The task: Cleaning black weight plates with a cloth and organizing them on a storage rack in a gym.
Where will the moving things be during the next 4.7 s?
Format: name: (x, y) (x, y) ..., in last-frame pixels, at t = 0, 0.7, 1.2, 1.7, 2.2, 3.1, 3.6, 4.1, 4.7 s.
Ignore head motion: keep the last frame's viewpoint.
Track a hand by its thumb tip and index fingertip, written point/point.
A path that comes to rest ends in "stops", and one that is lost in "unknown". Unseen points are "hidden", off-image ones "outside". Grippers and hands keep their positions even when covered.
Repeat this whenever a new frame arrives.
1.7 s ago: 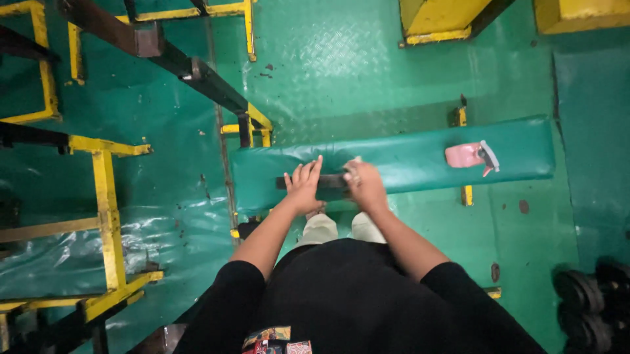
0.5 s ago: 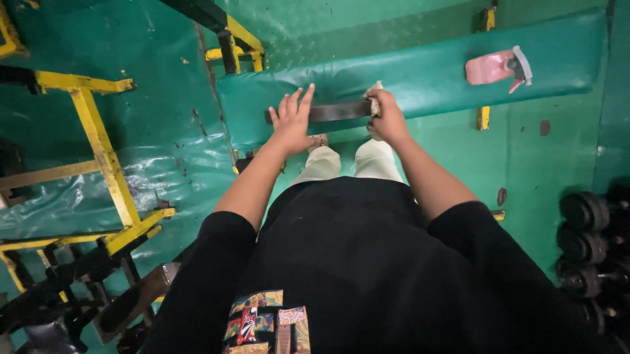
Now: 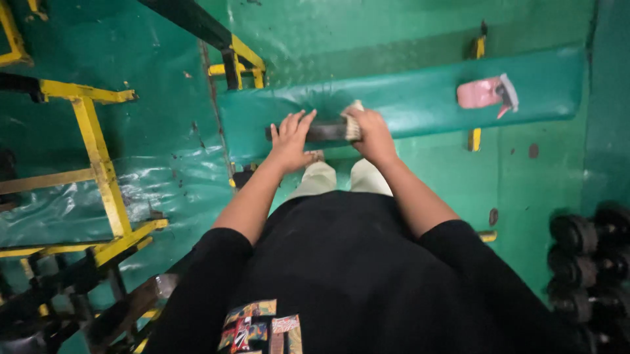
large black weight plate: (317, 131) (312, 131) (314, 120) (355, 114) (319, 111) (336, 118) (329, 124) (327, 123) (315, 127)
beige cleaning cloth: (352, 122) (362, 126) (357, 115) (391, 114) (345, 103) (381, 126) (369, 121) (380, 109) (380, 109)
left hand: (318, 159)/(311, 111) (325, 131)/(327, 126) (325, 124)/(328, 115) (346, 116)/(353, 106) (299, 108)/(303, 97) (317, 129)/(311, 102) (299, 133)/(311, 108) (300, 125)/(314, 102) (295, 144)/(300, 94)
right hand: (355, 139)/(346, 114) (354, 140)/(357, 115) (363, 120)/(357, 107) (394, 117)/(392, 103) (333, 111)/(330, 96) (372, 140)/(380, 107) (378, 153)/(360, 117) (360, 147)/(356, 104) (347, 141)/(323, 108)

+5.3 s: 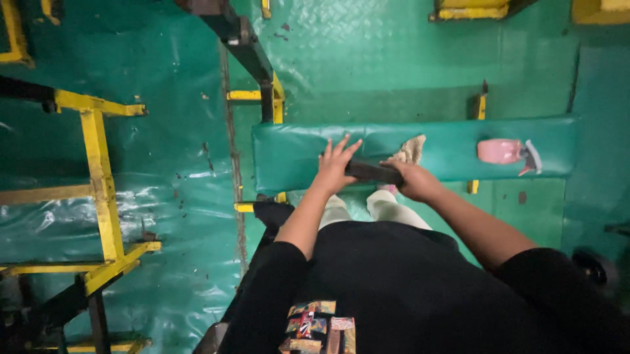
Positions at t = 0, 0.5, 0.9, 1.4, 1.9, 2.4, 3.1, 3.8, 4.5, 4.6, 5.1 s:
large black weight plate: (366, 172) (376, 170) (385, 188) (386, 229) outside outside outside outside outside outside outside
left hand: (363, 184)/(361, 140) (350, 164)/(353, 156) (364, 199)/(364, 186) (377, 251)/(366, 240) outside outside outside outside outside outside outside
right hand: (396, 183)/(382, 162) (408, 184)/(396, 162) (422, 189)/(401, 175) (408, 203)/(385, 203) outside outside outside outside outside outside outside

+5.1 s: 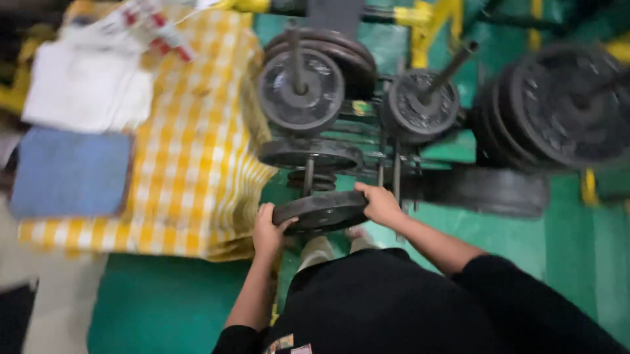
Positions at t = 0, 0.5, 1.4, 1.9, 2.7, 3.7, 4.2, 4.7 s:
large black weight plate: (320, 212) (311, 200) (311, 178) (310, 181) (314, 189) (306, 192) (303, 193) (304, 178)
left hand: (297, 217)/(275, 207) (283, 201)/(270, 179) (284, 180)/(268, 158) (283, 183)/(265, 160) (300, 198)/(283, 160) (298, 190)/(294, 154) (296, 194)/(293, 164) (296, 177)/(290, 145)
right hand: (364, 204)/(356, 193) (346, 201)/(344, 184) (349, 183)/(346, 168) (353, 179)/(348, 166) (350, 189)/(350, 171) (326, 194)/(316, 162) (329, 193)/(314, 171) (323, 179)/(311, 154)

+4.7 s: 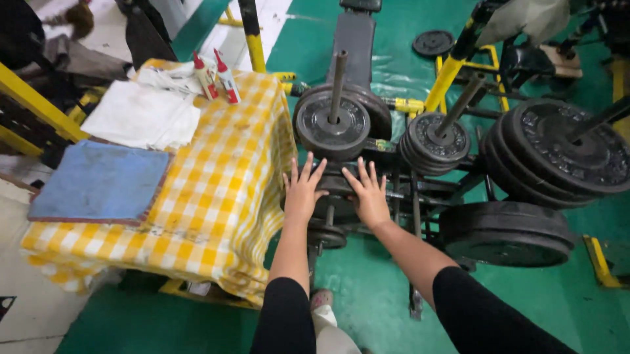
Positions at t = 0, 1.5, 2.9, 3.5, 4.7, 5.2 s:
left hand: (326, 196)/(326, 161) (341, 208)/(328, 162) (400, 191)/(417, 139) (418, 188)/(432, 139) (436, 160)/(423, 110) (428, 167)/(427, 105)
right hand: (351, 199)/(344, 170) (342, 218)/(356, 170) (411, 186)/(438, 139) (439, 189)/(451, 142) (444, 175)/(465, 136) (434, 173)/(471, 123)

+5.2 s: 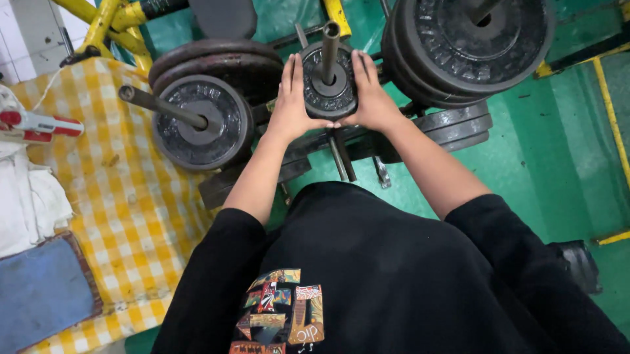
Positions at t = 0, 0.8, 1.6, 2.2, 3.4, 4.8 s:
small black weight plate: (327, 79) (328, 80) (329, 79) (328, 63) (488, 76) outside
left hand: (330, 128)/(294, 54) (332, 129)/(288, 52) (330, 128)/(292, 51) (331, 118)/(286, 35) (433, 133)/(488, 21) outside
right hand: (338, 130)/(356, 50) (339, 128)/(367, 49) (344, 126)/(365, 47) (339, 113)/(371, 29) (451, 132)/(558, 67) outside

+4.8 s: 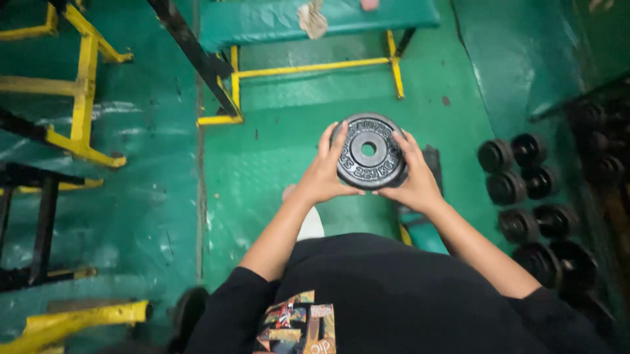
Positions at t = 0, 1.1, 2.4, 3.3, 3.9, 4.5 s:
small black weight plate: (368, 150) outside outside outside hidden hidden
left hand: (361, 194)/(343, 119) outside (231, 12)/outside (259, 73)/(218, 89) (291, 199)/(262, 251) (263, 315)/outside
right hand: (376, 192)/(396, 130) outside outside (253, 53)/(230, 68) (270, 196)/(244, 223) (244, 324)/outside

